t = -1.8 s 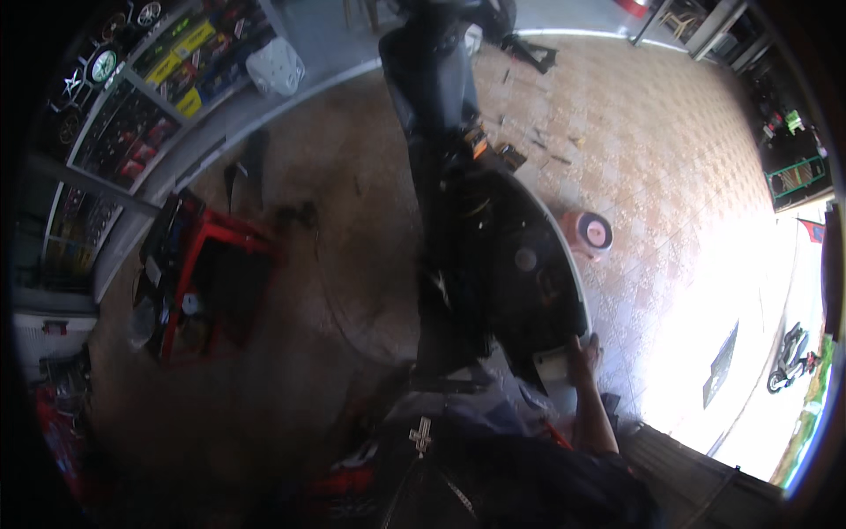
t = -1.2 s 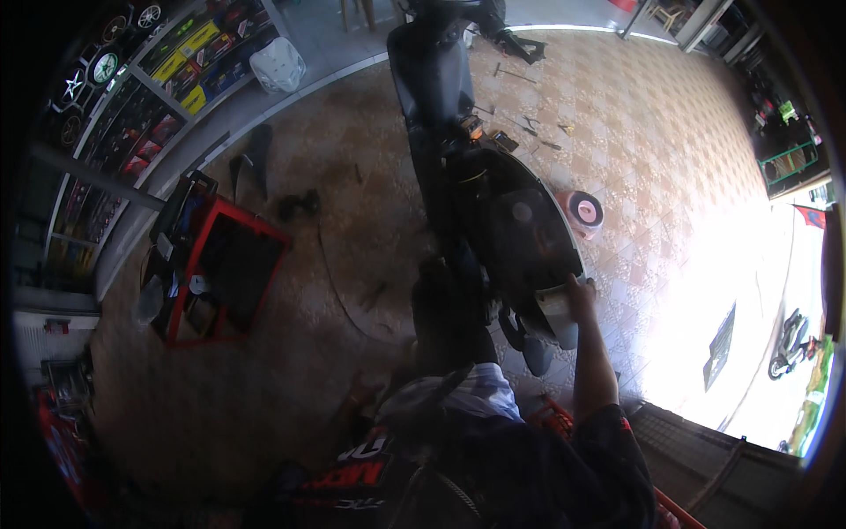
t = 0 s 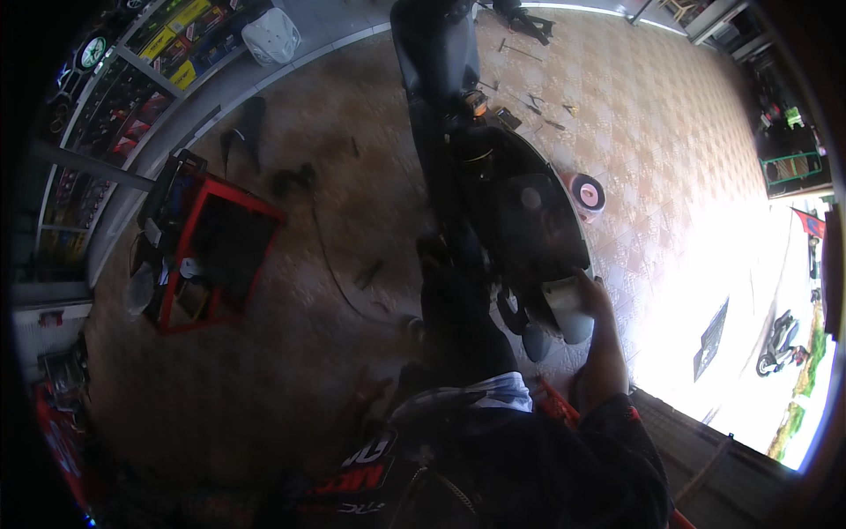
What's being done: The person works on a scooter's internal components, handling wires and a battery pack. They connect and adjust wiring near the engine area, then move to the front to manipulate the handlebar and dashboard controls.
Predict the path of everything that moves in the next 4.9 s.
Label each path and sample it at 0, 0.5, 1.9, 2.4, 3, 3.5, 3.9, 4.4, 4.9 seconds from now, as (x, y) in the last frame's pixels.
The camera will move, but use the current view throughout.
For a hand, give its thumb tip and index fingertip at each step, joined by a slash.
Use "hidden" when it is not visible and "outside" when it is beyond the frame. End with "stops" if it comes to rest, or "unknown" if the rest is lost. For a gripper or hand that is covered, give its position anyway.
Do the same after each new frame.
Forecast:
left hand: (384, 390)/(388, 376) (381, 367)/(388, 350) (386, 370)/(375, 360) (380, 379)/(384, 367) (382, 362)/(383, 340) (372, 377)/(376, 358) (372, 378)/(378, 363) (376, 372)/(377, 354) (370, 354)/(378, 338)
right hand: (579, 302)/(578, 269) (571, 281)/(585, 285) (573, 271)/(586, 275) (572, 298)/(571, 275) (569, 274)/(582, 275) (574, 271)/(582, 276) (557, 271)/(579, 253) (505, 195)/(522, 178) (509, 200)/(522, 186)

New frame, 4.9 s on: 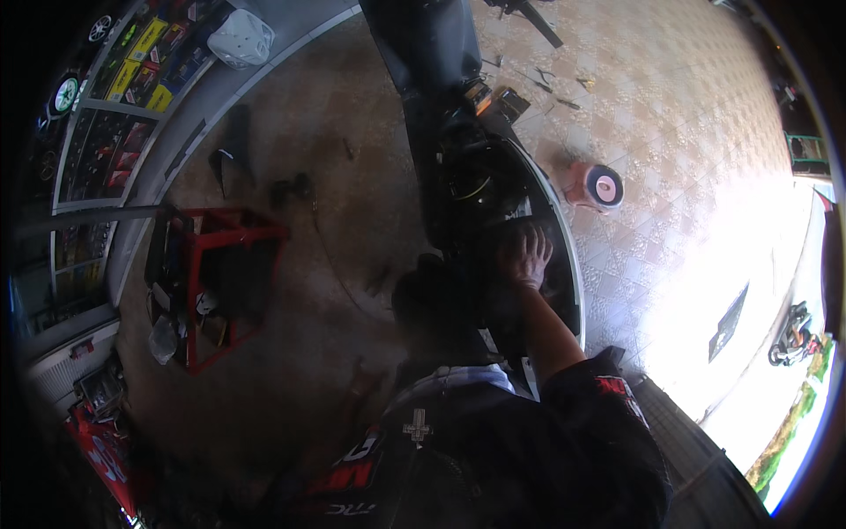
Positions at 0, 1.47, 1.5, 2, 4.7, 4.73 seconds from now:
left hand: (379, 380)/(385, 366) (386, 338)/(366, 325) (386, 337)/(365, 324) (402, 290)/(385, 276) unknown
right hand: (504, 246)/(520, 227) (531, 13)/(541, 17) (531, 13)/(539, 18) (528, 19)/(544, 32) (544, 24)/(552, 32) (543, 22)/(551, 31)

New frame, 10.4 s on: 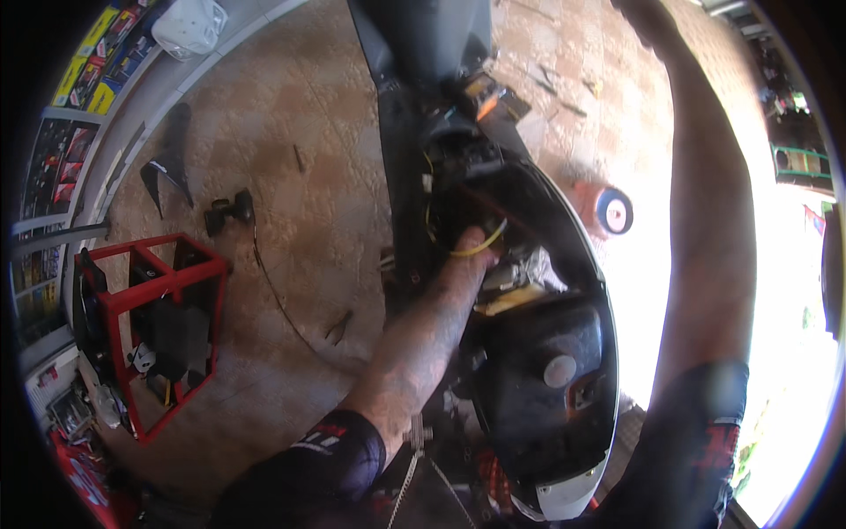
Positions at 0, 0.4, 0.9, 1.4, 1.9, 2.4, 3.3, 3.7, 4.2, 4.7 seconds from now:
black and white scooter: (476, 189) (480, 188) (481, 191) (479, 191) (478, 195) (481, 191) (470, 161) stops
right hand: (622, 9)/(627, 21) (625, 13)/(633, 26) (629, 19)/(638, 31) (623, 14)/(639, 27) (637, 19)/(643, 34) (639, 31)/(646, 43) (568, 310)/(606, 266) (538, 362)/(579, 345) (553, 345)/(559, 341) (526, 368)/(568, 380)

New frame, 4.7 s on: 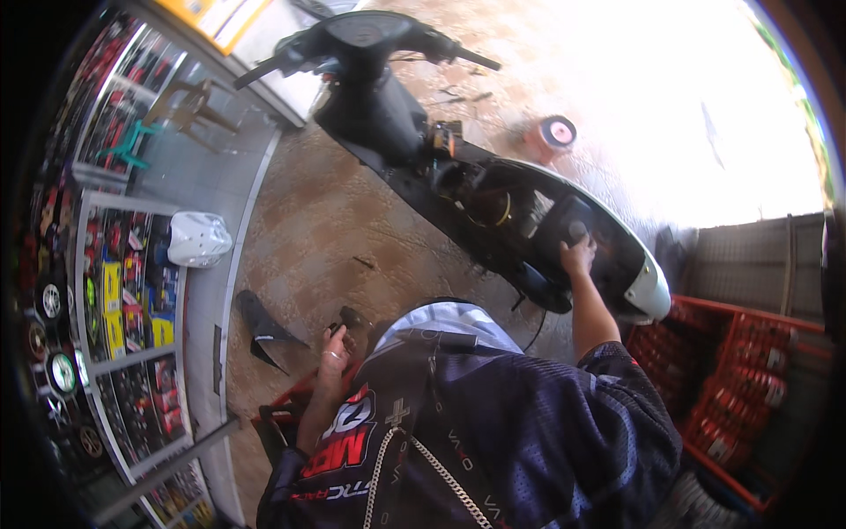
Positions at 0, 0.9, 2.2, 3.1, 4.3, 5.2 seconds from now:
black and white scooter: (456, 179) (456, 179) (500, 188) (479, 181) (469, 178) (492, 159)
left hand: (344, 327)/(331, 328) (351, 304)/(336, 298) (404, 274)/(380, 262) (381, 265)/(363, 253) (272, 96)/(242, 96) (240, 91)/(231, 78)
right hand: (564, 244)/(590, 233) (626, 313)/(625, 326) (648, 299)/(637, 325) (621, 284)/(603, 312) (616, 289)/(601, 319) (618, 292)/(603, 321)

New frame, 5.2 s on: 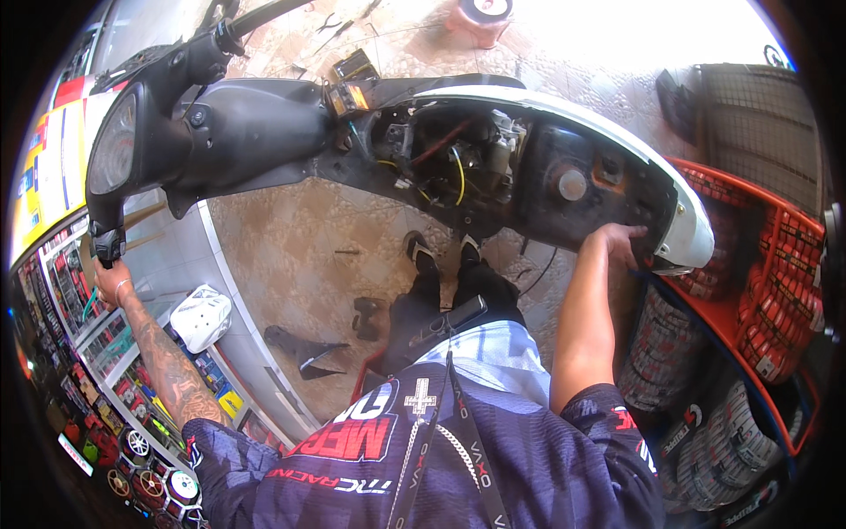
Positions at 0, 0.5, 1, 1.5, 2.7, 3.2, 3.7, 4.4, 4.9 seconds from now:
black and white scooter: (394, 145) (373, 169) (370, 200) (397, 191) (357, 247) (374, 221) (362, 225) (353, 243) (359, 233)
left hand: (113, 256)/(99, 254) (143, 300)/(128, 303) (178, 336)/(163, 340) (187, 335)/(175, 340) (237, 338)/(226, 343) (250, 332)/(238, 339) (245, 335)/(233, 342) stops
right hand: (641, 229)/(629, 266) (654, 210)/(648, 253) (661, 184)/(661, 229) (633, 200)/(636, 202) (568, 257)/(576, 251) (571, 240)/(575, 232) (557, 238)/(562, 228) (522, 267)/(533, 257) (540, 251)/(552, 243)

